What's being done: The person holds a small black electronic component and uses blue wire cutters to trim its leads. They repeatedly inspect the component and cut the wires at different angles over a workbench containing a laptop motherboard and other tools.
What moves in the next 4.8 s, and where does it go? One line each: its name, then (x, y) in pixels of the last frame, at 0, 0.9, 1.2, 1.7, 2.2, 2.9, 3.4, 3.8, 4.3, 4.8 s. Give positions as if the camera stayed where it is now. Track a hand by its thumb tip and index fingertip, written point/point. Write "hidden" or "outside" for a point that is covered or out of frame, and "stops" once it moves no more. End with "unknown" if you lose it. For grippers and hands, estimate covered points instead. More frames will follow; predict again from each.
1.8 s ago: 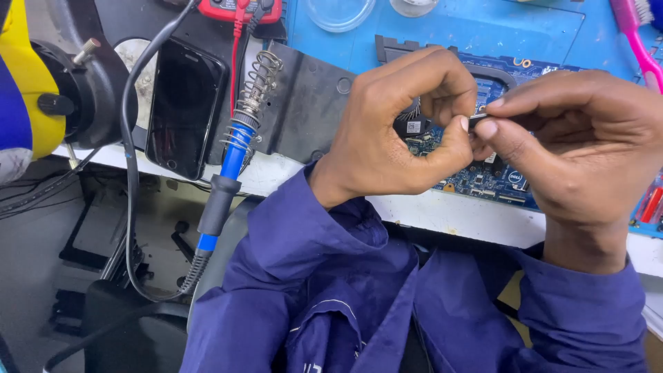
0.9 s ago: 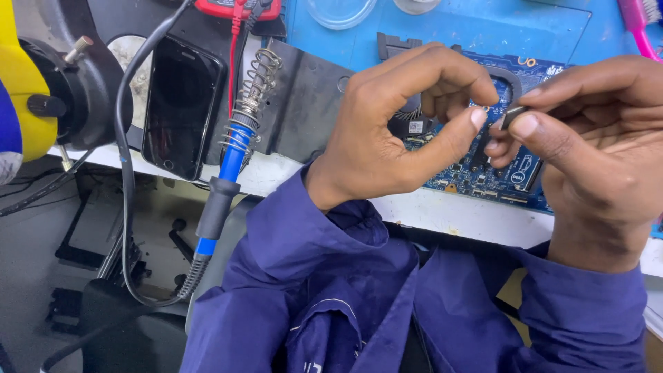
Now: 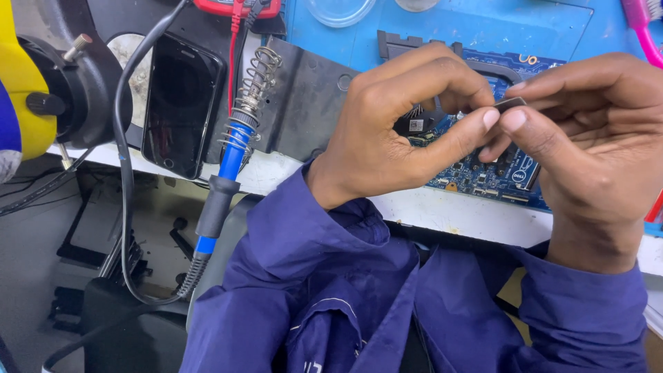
small black electronic component: (509, 105) (504, 102) (503, 103) (498, 105) (501, 108) (503, 110) (502, 109) (509, 103) (510, 101) (503, 166)
left hand: (493, 109)/(489, 114) (485, 99)/(491, 102) (486, 102)/(490, 98) (489, 109)/(496, 97) (498, 113)/(498, 97) (494, 112)/(502, 96) (493, 113)/(503, 96) (494, 112)/(502, 85) (491, 108)/(494, 94) (498, 175)/(499, 150)
right hand: (499, 106)/(522, 94) (498, 96)/(516, 83) (496, 99)/(517, 86) (495, 96)/(529, 95) (497, 98)/(530, 100) (499, 95)/(533, 104) (501, 92)/(524, 107) (507, 93)/(527, 113) (500, 104)/(530, 116) (487, 166)/(518, 167)

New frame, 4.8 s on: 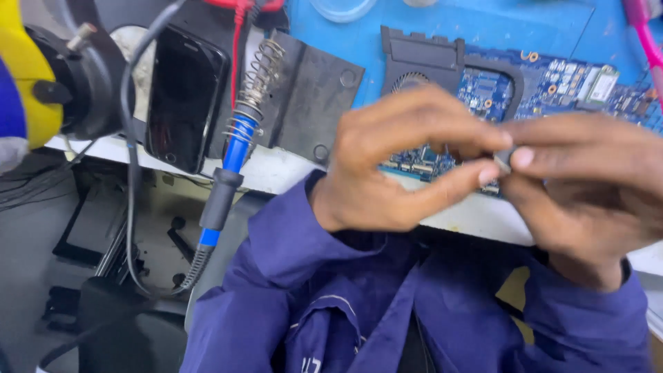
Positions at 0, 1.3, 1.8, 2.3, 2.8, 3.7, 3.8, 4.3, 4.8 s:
small black electronic component: (504, 159) (487, 315) (479, 316) (476, 315) (473, 311) (471, 312) (471, 312) (468, 308) (466, 305)
left hand: (500, 166)/(502, 140) (474, 324)/(476, 309) (468, 327)/(470, 308) (460, 314)/(467, 306) (461, 313)/(464, 303) (460, 316)/(462, 302) (459, 314)/(462, 302) (456, 309)/(458, 299) (454, 307)/(457, 297)
right hand: (488, 160)/(519, 161) (497, 331)/(493, 307) (484, 334)/(487, 315) (483, 337)/(484, 317) (476, 333)/(480, 312) (479, 330)/(477, 306) (479, 327)/(479, 307) (477, 326)/(473, 302) (480, 328)/(473, 303)

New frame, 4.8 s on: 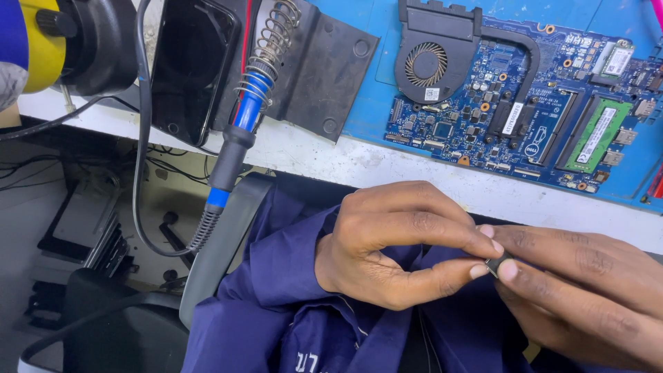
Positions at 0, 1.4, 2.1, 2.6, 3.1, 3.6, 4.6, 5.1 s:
small black electronic component: (495, 265) (501, 257) (504, 255) (494, 248) (488, 240) (484, 237) outside outside
left hand: (486, 262)/(493, 248) (485, 259)/(496, 245) (469, 248)/(478, 240) (468, 241)/(468, 241) (468, 233)/(468, 230) (464, 224)/(469, 225) outside outside
right hand: (503, 296)/(500, 264) (512, 269)/(514, 255) (491, 263)/(512, 264) (478, 253)/(496, 251) (489, 253)/(493, 246) (488, 241)/(509, 233) outside outside

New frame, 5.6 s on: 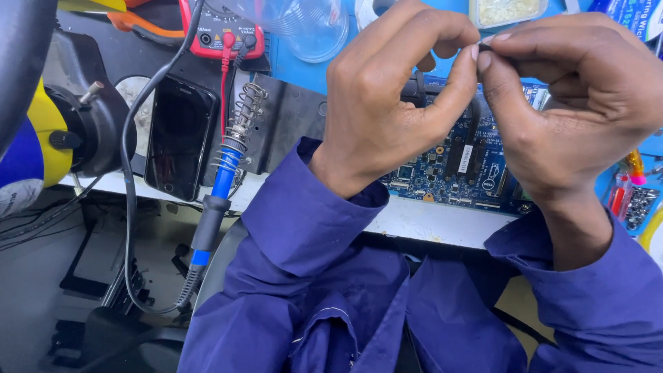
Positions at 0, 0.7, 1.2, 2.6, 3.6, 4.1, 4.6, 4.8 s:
small black electronic component: (485, 48) (469, 61) (486, 48) (481, 63) (465, 67) (497, 52) (481, 62) (478, 64)
left hand: (468, 44)/(471, 48) (445, 57)/(445, 54) (458, 46)/(466, 45) (464, 65)/(472, 62) (447, 77)/(439, 74) (462, 61)/(450, 76) (469, 66)/(468, 70) (465, 69)/(462, 73)
right hand: (481, 37)/(503, 40) (482, 51)/(484, 55) (482, 42)/(517, 40) (484, 48)/(498, 44) (458, 62)/(477, 51) (496, 54)/(516, 34) (479, 59)/(511, 44) (472, 58)/(503, 49)

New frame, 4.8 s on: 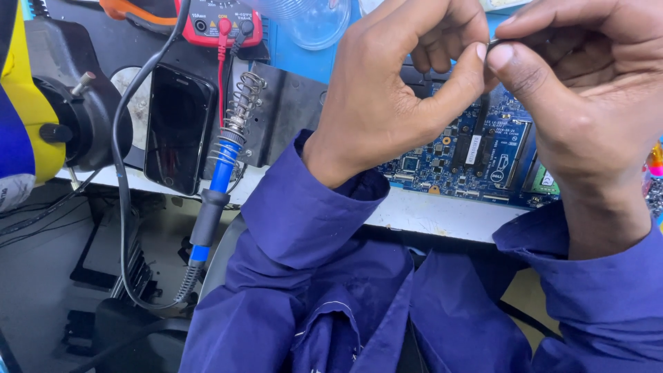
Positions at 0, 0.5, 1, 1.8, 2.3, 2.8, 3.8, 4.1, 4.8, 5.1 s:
small black electronic component: (493, 46) (519, 44) (501, 41) (505, 36) (497, 35) (521, 54) (436, 134) (439, 134) (437, 118) (482, 78)
left hand: (480, 51)/(477, 55) (455, 50)/(455, 47) (486, 39)/(487, 34) (492, 42)/(497, 24) (509, 53)/(493, 29) (509, 61)/(539, 39) (437, 141)/(451, 90) (440, 143)/(431, 91) (436, 129)/(438, 104) (482, 90)/(476, 61)
right hand: (486, 41)/(520, 29) (521, 43)/(551, 27) (499, 43)/(534, 23) (501, 40)/(523, 23) (495, 30)/(524, 21) (516, 65)/(566, 9) outside outside unknown

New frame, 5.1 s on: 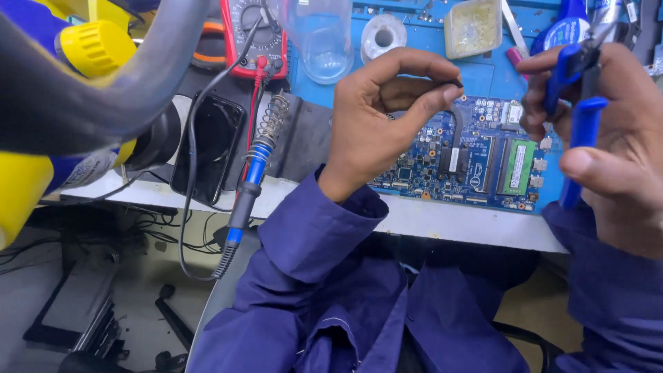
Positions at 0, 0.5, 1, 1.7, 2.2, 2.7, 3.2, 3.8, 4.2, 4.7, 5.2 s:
small black electronic component: (456, 85) (438, 48) (432, 54) (428, 60) (434, 58) (427, 54) stops
blue-handled wire cutters: (580, 88) (484, 24) (473, 52) (471, 60) (473, 60) (455, 66) (457, 68) stops
left hand: (457, 93)/(451, 74) (436, 59)/(433, 38) (432, 62)/(430, 44) (418, 63)/(424, 49) (430, 62)/(430, 49) (427, 62)/(424, 45) stops
right hand: (566, 152)/(532, 66) (477, 111)/(469, 67) (467, 128)/(460, 90) (473, 113)/(495, 83) (470, 118)/(489, 85) (451, 134)/(457, 97) (451, 135)/(459, 92) (451, 133)/(460, 90) (453, 136)/(466, 93) stops

